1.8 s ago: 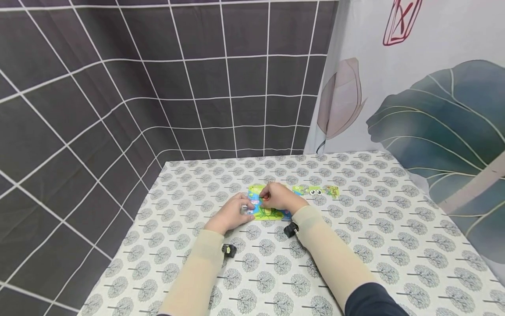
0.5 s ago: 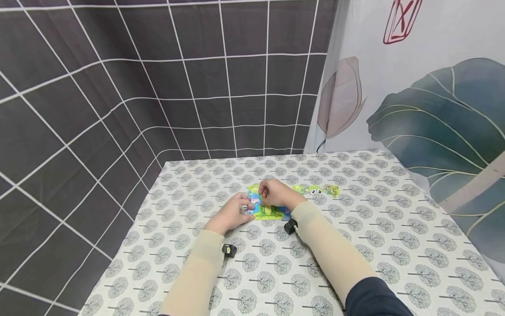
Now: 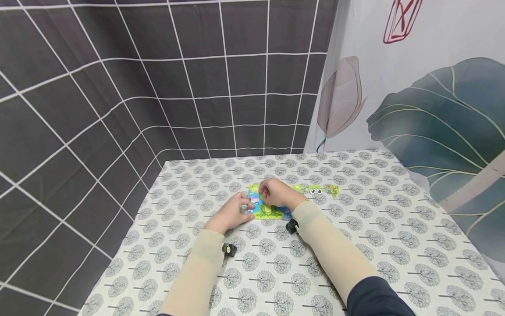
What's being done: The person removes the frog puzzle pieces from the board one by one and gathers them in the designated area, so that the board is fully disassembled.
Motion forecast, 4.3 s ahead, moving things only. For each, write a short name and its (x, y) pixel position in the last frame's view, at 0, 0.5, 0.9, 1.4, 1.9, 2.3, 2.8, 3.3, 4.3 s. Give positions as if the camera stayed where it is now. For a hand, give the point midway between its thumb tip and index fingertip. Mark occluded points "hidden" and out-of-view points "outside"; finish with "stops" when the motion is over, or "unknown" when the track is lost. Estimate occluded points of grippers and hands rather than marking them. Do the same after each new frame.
blue puzzle piece with pink flower: (255, 198) (255, 199) (257, 198) (264, 197) (276, 196) (285, 198) (294, 198) (298, 199) (298, 201)
right hand: (266, 199) (266, 199) (268, 198) (274, 196) (286, 195) (295, 196) (304, 200) (311, 202) (310, 204)

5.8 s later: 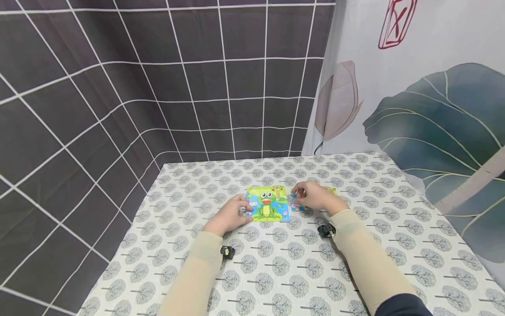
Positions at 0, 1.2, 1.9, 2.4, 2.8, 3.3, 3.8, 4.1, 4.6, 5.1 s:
right hand: (296, 199) (270, 205) (268, 204) (271, 204) (271, 204) (271, 204) (274, 200) stops

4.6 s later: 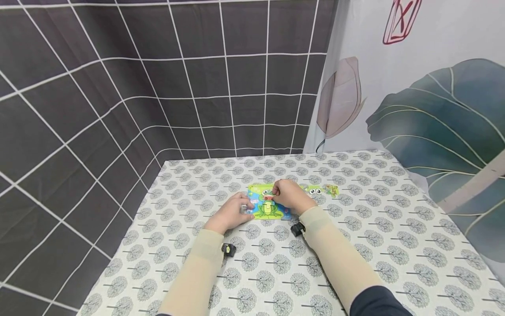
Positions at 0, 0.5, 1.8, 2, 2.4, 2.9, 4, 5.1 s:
frog mouth puzzle piece: (268, 197) (268, 197) (300, 198) (304, 197) (310, 198) (315, 200) stops
right hand: (277, 198) (276, 198) (308, 198) (311, 197) (318, 198) (323, 200) (325, 202) (319, 197)

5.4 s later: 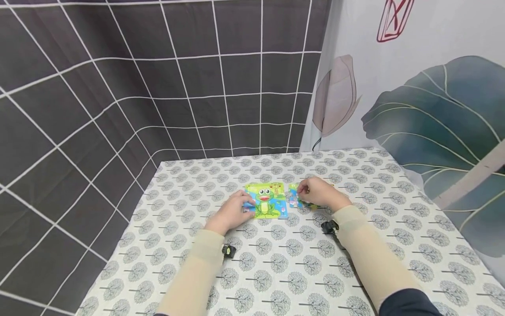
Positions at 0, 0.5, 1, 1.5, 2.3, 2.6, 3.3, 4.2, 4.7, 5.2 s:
blue and green puzzle piece: (279, 199) (279, 199) (278, 199) (277, 199) (276, 198) (276, 198) (276, 197) (281, 194) (292, 192) (305, 194)
left hand: (259, 211) (273, 214) stops
right hand: (302, 197) (286, 198) (282, 199) (283, 199) (282, 195) (282, 194) (283, 191) (290, 188) (301, 186) (315, 188)

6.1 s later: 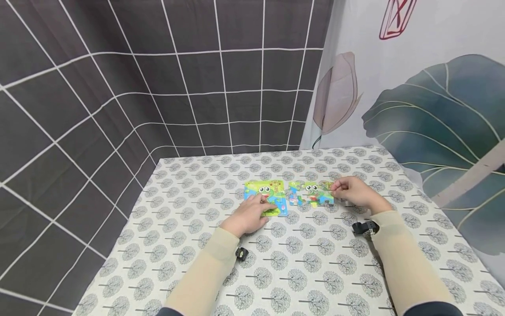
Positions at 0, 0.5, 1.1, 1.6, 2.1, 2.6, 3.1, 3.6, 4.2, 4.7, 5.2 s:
left hand: (277, 213) (277, 214) (277, 213) (277, 213) (276, 213) (261, 203) (250, 206) stops
right hand: (337, 194) (342, 196) (342, 197) (342, 197) (341, 196) (325, 192) (297, 192) (276, 194) (262, 202) (259, 207) (258, 209)

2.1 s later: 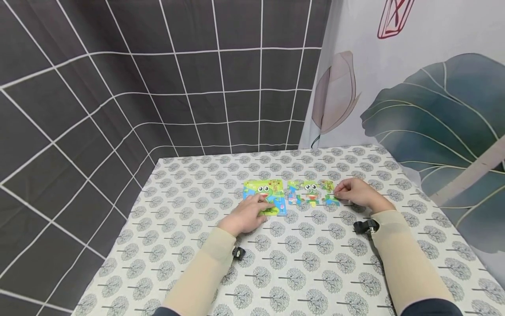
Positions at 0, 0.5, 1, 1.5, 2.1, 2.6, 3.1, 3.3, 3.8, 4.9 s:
left hand: (275, 212) (260, 203) (249, 206) stops
right hand: (339, 195) (324, 191) (296, 191) (275, 193) (261, 202) (258, 206) (258, 208) (258, 208) (258, 208) (260, 204)

